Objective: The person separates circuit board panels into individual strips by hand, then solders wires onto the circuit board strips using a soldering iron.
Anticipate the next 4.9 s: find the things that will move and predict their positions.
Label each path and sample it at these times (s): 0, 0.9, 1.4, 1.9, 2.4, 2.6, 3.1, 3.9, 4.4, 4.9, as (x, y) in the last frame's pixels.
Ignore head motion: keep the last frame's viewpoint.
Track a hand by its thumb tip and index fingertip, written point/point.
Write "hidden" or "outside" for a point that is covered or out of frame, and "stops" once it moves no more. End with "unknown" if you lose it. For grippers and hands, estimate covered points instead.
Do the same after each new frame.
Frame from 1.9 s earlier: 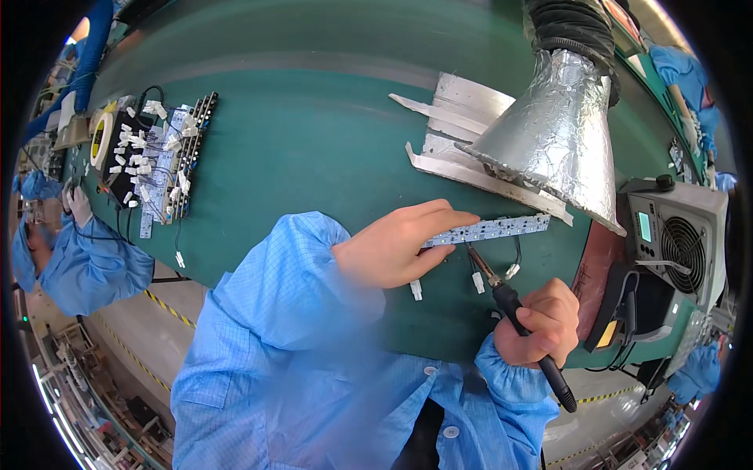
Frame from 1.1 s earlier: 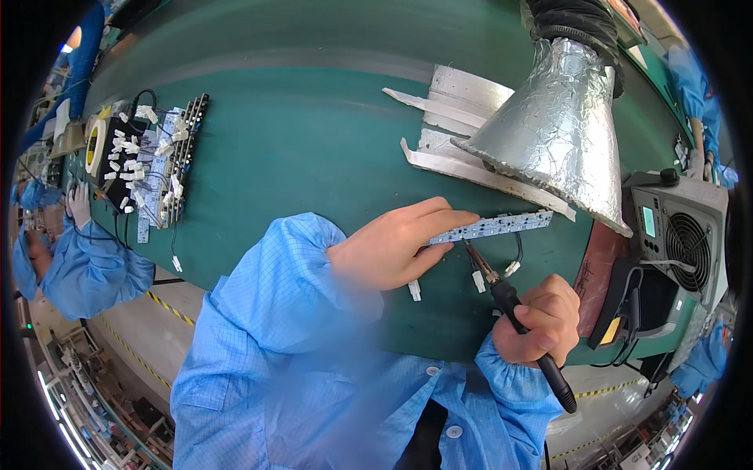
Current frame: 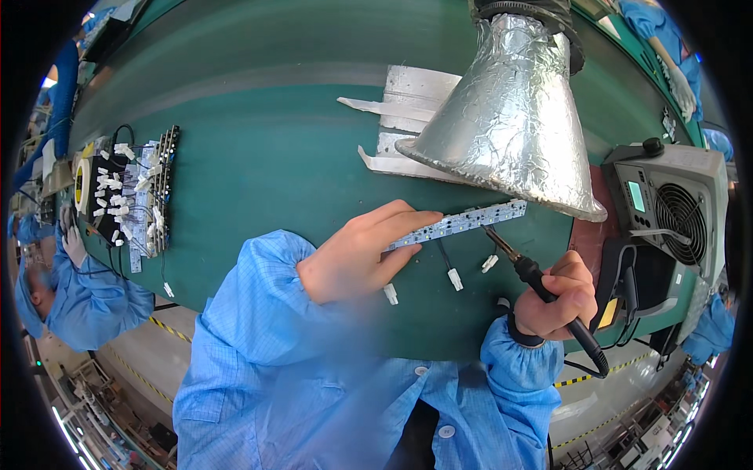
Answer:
black soldering iron: (537, 281) (562, 280) (574, 263) (573, 263) (580, 263) (601, 267) (573, 330) (487, 396) (525, 305) (514, 304)
circuit board strip with three wires: (441, 228) (442, 227) (447, 225) (449, 225) (448, 224) (444, 219) (274, 161) (291, 140) stops
bunch of wired circuit board strips: (162, 190) (162, 190) (162, 190) (162, 190) (162, 190) (162, 190) (162, 190) (162, 190) (167, 174) (171, 173)
left hand: (410, 249)/(437, 218) (409, 250)/(435, 218) (409, 248)/(432, 216) (409, 249)/(432, 216) (409, 247)/(431, 214) (406, 243)/(427, 210) (258, 216)/(250, 180) (155, 242)/(120, 232) (176, 197)/(143, 196) (180, 201)/(159, 200)
right hand: (570, 279)/(551, 282) (611, 288)/(573, 288) (615, 259)/(584, 270) (615, 257)/(581, 263) (624, 259)/(591, 268) (644, 269)/(610, 274) (507, 422)/(569, 358) outside/(490, 446) (531, 321)/(529, 305) (521, 316)/(518, 306)

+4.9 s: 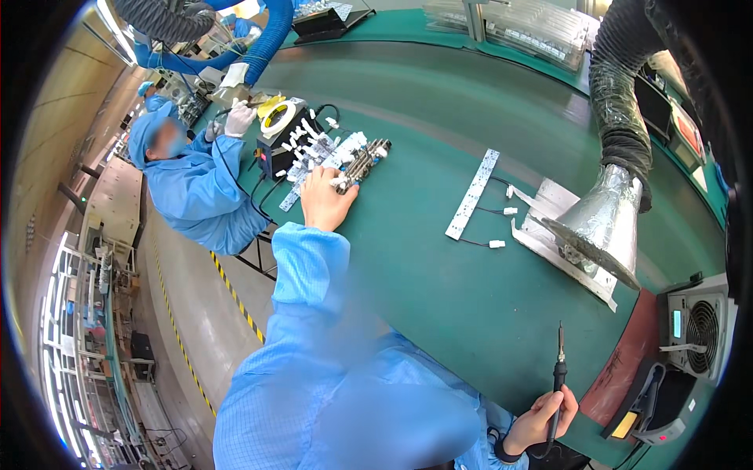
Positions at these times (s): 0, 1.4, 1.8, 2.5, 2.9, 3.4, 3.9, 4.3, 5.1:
black soldering iron: (559, 382) (570, 373) (578, 377) (575, 379) (577, 380) (600, 382) (607, 401) (575, 367) (553, 349)
circuit board strip with three wires: hidden (487, 314) (487, 314) (486, 311) (442, 277) (537, 316) (538, 302) stops
bunch of wired circuit board strips: (360, 166) (485, 349) (491, 377) (484, 382) stops
left hand: (353, 188)/(337, 177) (454, 353)/(482, 341) (472, 388)/(503, 375) (450, 304)/(468, 287) (409, 268)/(418, 242) (541, 328)/(563, 311) (503, 303)/(520, 286) (506, 309)/(525, 286) unknown
right hand: (560, 393)/(561, 386) (544, 387)/(568, 372) (553, 390)/(577, 378) (553, 389)/(573, 377) (555, 391)/(575, 380) (597, 405)/(606, 384) (645, 419)/(616, 416) (596, 396)/(581, 380) (574, 378)/(561, 366)

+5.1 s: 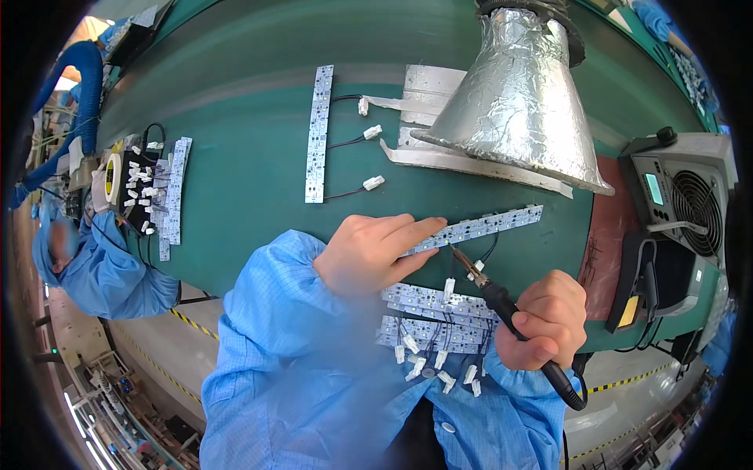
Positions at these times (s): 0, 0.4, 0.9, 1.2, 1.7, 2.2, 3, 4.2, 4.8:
black soldering iron: (505, 308) (504, 307) (505, 308) (558, 285) (553, 282) (567, 274) (586, 263) (605, 261) (597, 260)
circuit board strip with three wires: (465, 230) (465, 231) (466, 231) (467, 228) (468, 226) (467, 226) (467, 224) (442, 229) (297, 138)
right hand: (546, 351)/(524, 319) (543, 349)/(523, 320) (547, 346)/(527, 320) (608, 301)/(579, 291) (594, 289)/(567, 286) unknown

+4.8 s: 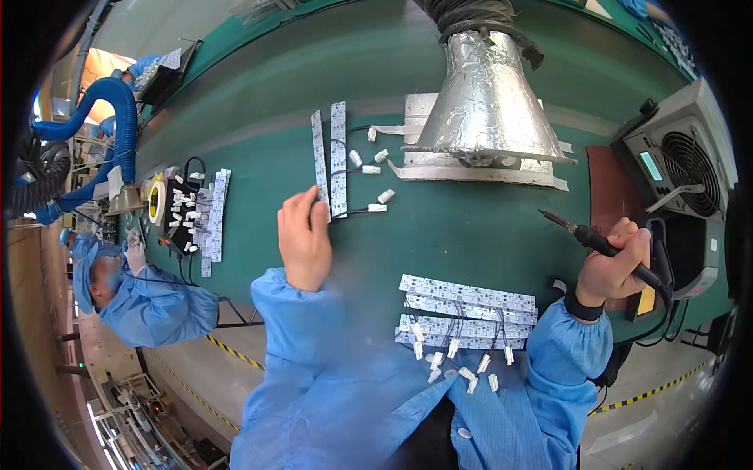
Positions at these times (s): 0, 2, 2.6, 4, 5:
black soldering iron: (598, 243) (501, 287) (496, 282) (548, 259) (581, 245)
circuit board strip with three wires: (468, 294) (479, 222) hidden (477, 223) (464, 224)
left hand: (317, 204)/(308, 188) (441, 247)/(454, 220) unknown
right hand: (642, 231)/(616, 249) (527, 298)/(521, 297) (525, 292)/(520, 294) (583, 254)/(567, 264) (625, 237)/(598, 252)

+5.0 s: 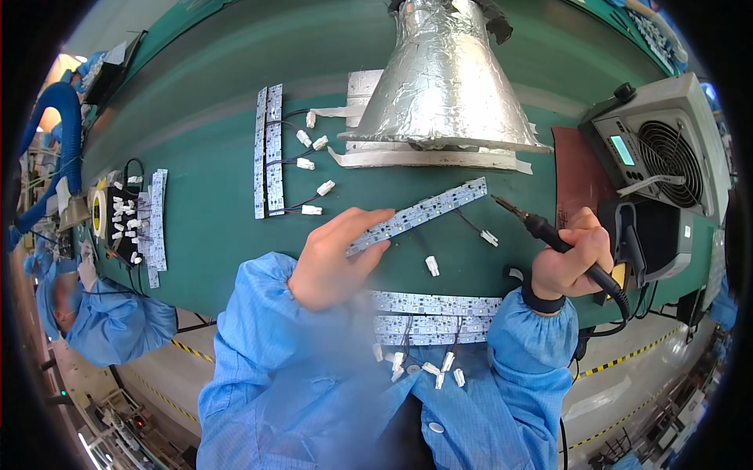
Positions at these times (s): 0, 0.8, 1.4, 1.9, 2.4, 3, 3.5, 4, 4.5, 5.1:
black soldering iron: (549, 235) (542, 233) (541, 233) (580, 227) (572, 225) (569, 222) (570, 222) (554, 251) (460, 285) (450, 283)
circuit board strip with three wires: (418, 214) (419, 213) (420, 214) (418, 216) (263, 222) (248, 150) stops
circuit board strip with three wires: (433, 304) (433, 304) (433, 304) (433, 304) (433, 304) (433, 304) (431, 300) (421, 206) stops
left hand: (382, 245)/(390, 213) (382, 245)/(391, 214) (381, 245)/(391, 213) (380, 248)/(383, 217) (243, 261)/(238, 231) (257, 189)/(238, 167) (393, 313)/(404, 285) (388, 242)/(397, 211) stops
right hand: (600, 229)/(569, 242) (586, 225)/(558, 236) (585, 225)/(557, 237) (629, 217)/(599, 237) (621, 215)/(594, 236) (613, 205)/(588, 227) (617, 207)/(591, 228) (613, 264)/(578, 272) (499, 298)/(489, 290) (484, 295)/(477, 289)

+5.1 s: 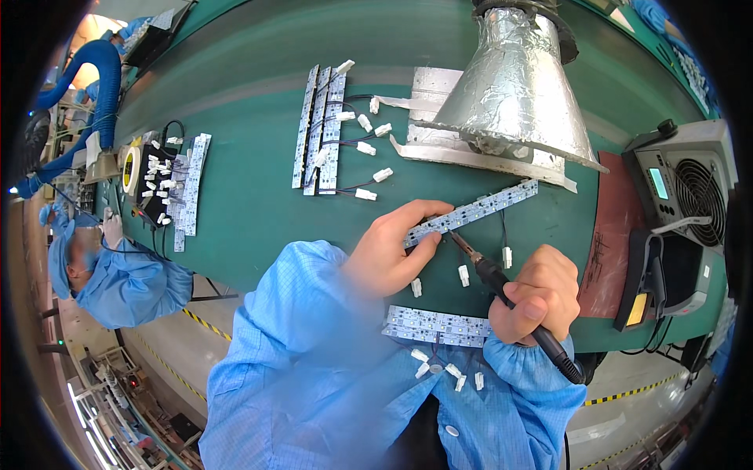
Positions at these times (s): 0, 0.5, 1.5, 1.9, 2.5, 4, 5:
black soldering iron: (499, 283) (496, 281) (548, 259) (544, 256) (568, 259) (577, 241) (595, 245)
circuit board strip with three wires: (472, 211) (472, 211) (470, 210) (470, 209) (467, 210) (464, 212) (332, 195)
left hand: (432, 235)/(446, 209) (432, 233)/(444, 208) (432, 239)/(444, 206) (433, 239)/(444, 208) (430, 237)/(442, 208) (422, 238)/(432, 210) (301, 239)/(293, 204)
right hand: (533, 297)/(520, 293) (524, 294)/(516, 294) (591, 260)/(564, 268) (585, 255)/(563, 266) (615, 260)/(584, 267) (620, 231)/(588, 242) (638, 242)/(611, 257)

